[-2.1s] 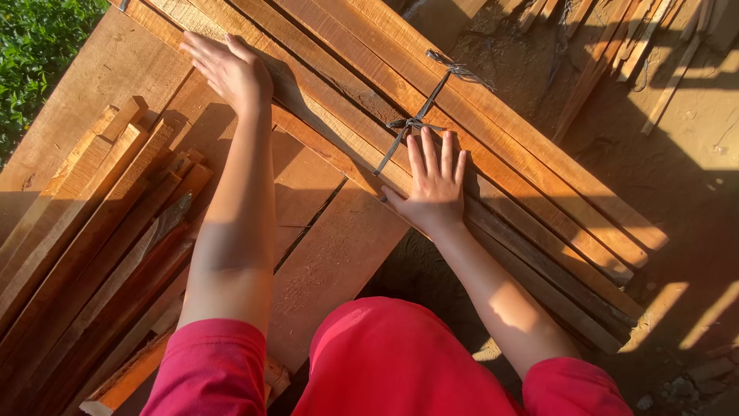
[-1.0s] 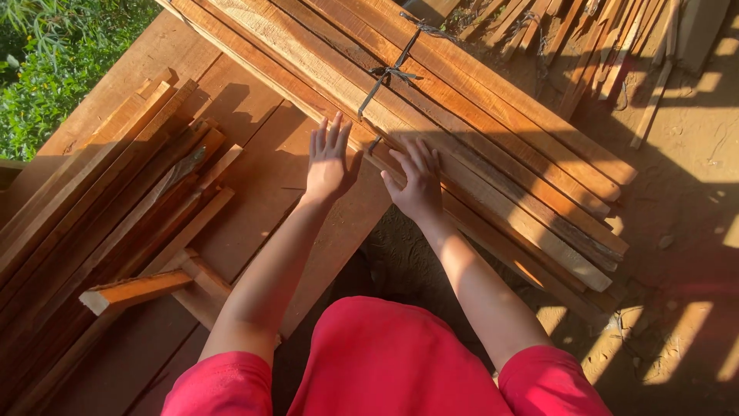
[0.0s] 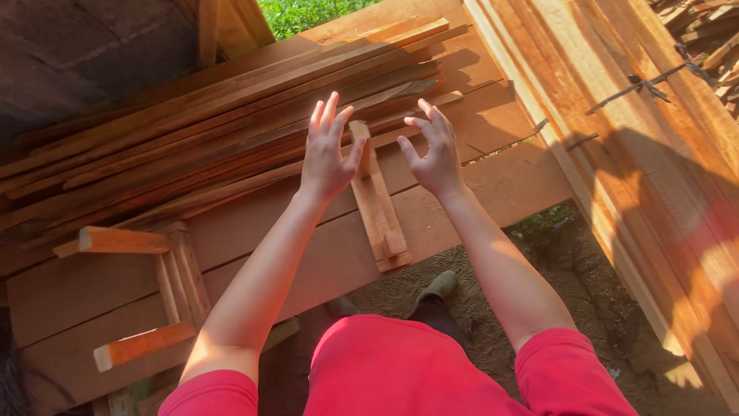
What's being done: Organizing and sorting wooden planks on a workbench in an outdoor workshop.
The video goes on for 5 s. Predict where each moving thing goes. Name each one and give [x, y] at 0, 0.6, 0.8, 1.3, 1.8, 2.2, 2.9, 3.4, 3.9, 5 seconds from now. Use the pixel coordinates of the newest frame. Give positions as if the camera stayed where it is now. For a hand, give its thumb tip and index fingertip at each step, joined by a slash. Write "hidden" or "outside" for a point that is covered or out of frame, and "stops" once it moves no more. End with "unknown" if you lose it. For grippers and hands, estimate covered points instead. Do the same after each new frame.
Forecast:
long light-brown wooden slat: [219, 113] [219, 113] [219, 113] [219, 113] [219, 113] [219, 113] [219, 113] [222, 97] [177, 158] [270, 238]
left hand: [364, 139]/[351, 108] [194, 186]/[178, 170] [178, 193]/[171, 181] [168, 194]/[169, 190] [144, 187]/[146, 192] [148, 191]/[147, 197] [175, 132]/[158, 122] [185, 128]/[169, 122] [151, 179]/[126, 167] [243, 257]/[240, 243]
right hand: [399, 138]/[406, 121] [343, 127]/[347, 115] [339, 135]/[339, 124] [349, 134]/[352, 121] [346, 128]/[353, 117] [345, 132]/[350, 119] [287, 102]/[292, 78] [290, 99]/[290, 78] [294, 129]/[295, 103] [341, 224]/[343, 207]

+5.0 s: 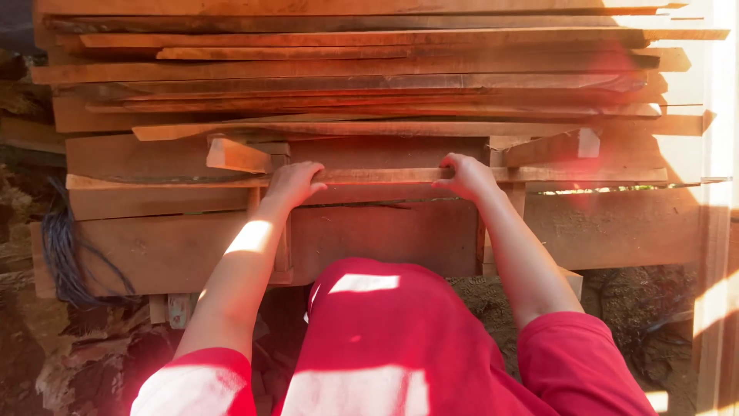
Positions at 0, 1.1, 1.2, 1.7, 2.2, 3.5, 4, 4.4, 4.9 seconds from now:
long light-brown wooden slat: [369, 177] [382, 197] [381, 201] [375, 232] [376, 256] [364, 254] stops
left hand: [323, 187]/[321, 170] [342, 206]/[335, 190] [343, 212]/[335, 194] [341, 247]/[330, 223] [337, 270]/[329, 247] [332, 265]/[320, 250] [338, 250]/[330, 244] [334, 243]/[327, 250] [321, 61]/[318, 55]
right hand: [437, 187]/[443, 169] [415, 203]/[425, 191] [413, 208]/[423, 193] [408, 241]/[416, 221] [408, 272]/[413, 245] [408, 266]/[412, 246] [420, 255]/[430, 244] [418, 247]/[428, 237] [447, 63]/[453, 57]

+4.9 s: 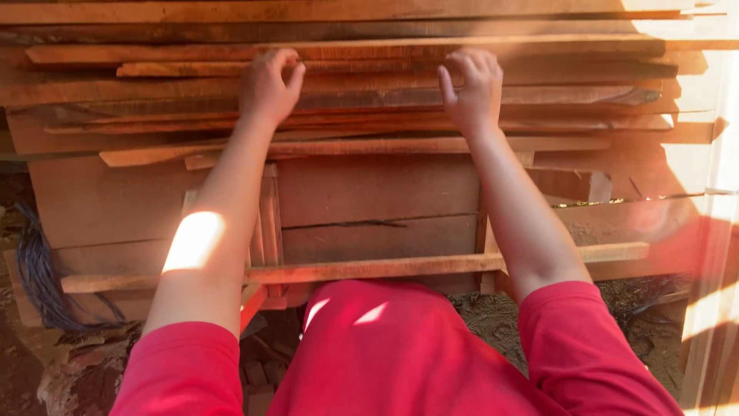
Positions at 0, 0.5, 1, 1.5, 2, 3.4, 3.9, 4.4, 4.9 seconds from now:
long orange wooden slat: [358, 9] [366, 9] [370, 50] [370, 230] [371, 196] [372, 255] [365, 248] [373, 253] [371, 253]
left hand: [298, 67]/[295, 59] [297, 38]/outside [280, 57]/[267, 32] [290, 229]/[281, 242] [321, 213]/[319, 194] [343, 277]/[328, 240] [342, 279]/[329, 237] [344, 272]/[332, 242] [343, 270]/[335, 241]
right hand: [441, 68]/[448, 61] [427, 20]/outside [444, 61]/[477, 41] [453, 229]/[475, 212] [441, 207]/[441, 185] [406, 258]/[414, 241] [393, 252]/[399, 239] [383, 251]/[389, 239] [381, 258]/[393, 244]

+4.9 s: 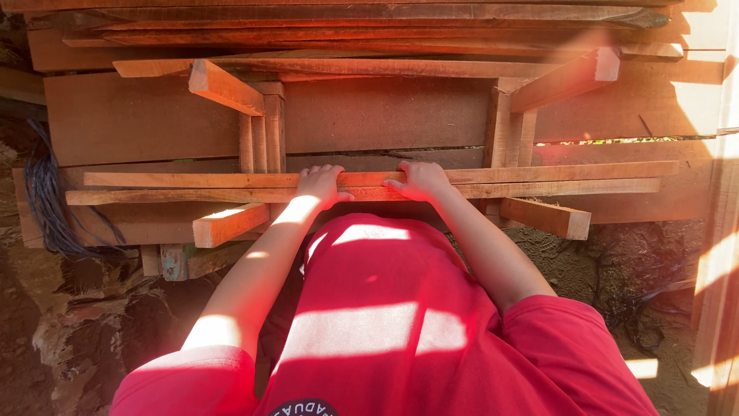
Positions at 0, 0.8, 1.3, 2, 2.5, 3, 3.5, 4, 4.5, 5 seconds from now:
long orange wooden slat: [379, 179] [379, 189] [377, 190] [373, 190] [374, 194] [371, 195] [371, 195] [375, 193] [381, 195] [381, 195]
left hand: [349, 198]/[342, 171] [347, 203]/[346, 175] [351, 204]/[349, 184] [364, 207]/[349, 188] [352, 207]/[351, 191] [351, 210]/[352, 189] [360, 210]/[349, 186] [365, 212]/[347, 186] [357, 85]/[336, 59] outside
right hand: [389, 183]/[401, 175] [395, 200]/[395, 175] [397, 202]/[401, 185] [395, 206]/[401, 193] [399, 204]/[396, 186] [399, 207]/[402, 192] [390, 205]/[405, 187] [395, 207]/[407, 187] [414, 60]/[431, 32] outside

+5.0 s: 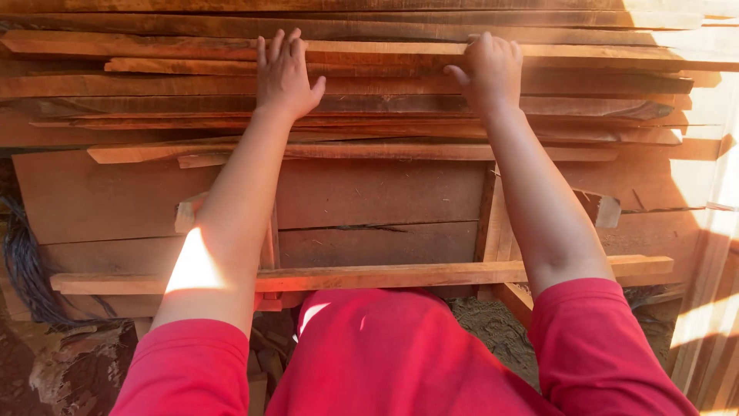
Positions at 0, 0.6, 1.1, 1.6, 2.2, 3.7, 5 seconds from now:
reddish wooden slat with dark marks: [381, 53] [394, 124] [387, 241] [390, 208] [383, 218] [389, 255] [387, 262]
left hand: [319, 77]/[301, 48] [300, 151]/[291, 119] [324, 276]/[315, 252] [332, 227]/[326, 216] [333, 229]/[325, 216] [355, 296]/[336, 242] [353, 301]/[342, 260]
right hand: [452, 68]/[469, 61] [460, 149]/[485, 111] [458, 282]/[475, 256] [426, 225]/[436, 211] [414, 235]/[427, 219] [384, 272]/[396, 253] [373, 280]/[396, 269]

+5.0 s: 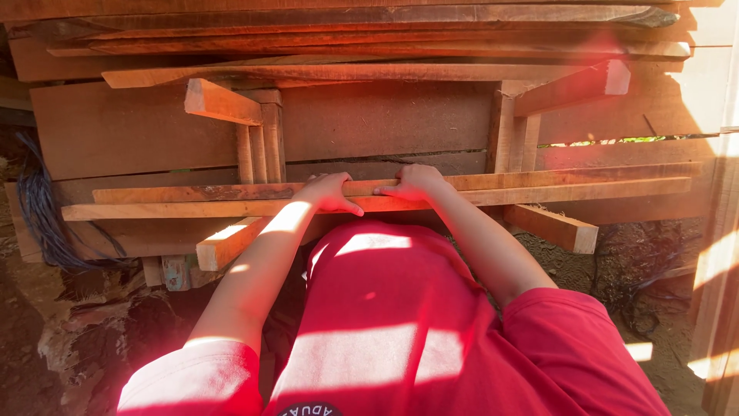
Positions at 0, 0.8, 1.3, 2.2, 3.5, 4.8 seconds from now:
dark weathered slat with tapered end: [360, 17] [360, 17] [360, 17] [365, 18] [387, 127] [376, 166]
left hand: [359, 217]/[348, 185] [360, 214]/[345, 190] [360, 174]/[346, 169] [307, 51]/[293, 25] [334, 149]/[337, 123] [363, 201]/[349, 158]
right hand: [379, 191]/[402, 190] [374, 190]/[399, 188] [392, 152]/[401, 156] [424, 46]/[440, 14] [446, 140]/[458, 118] [393, 163]/[396, 155]

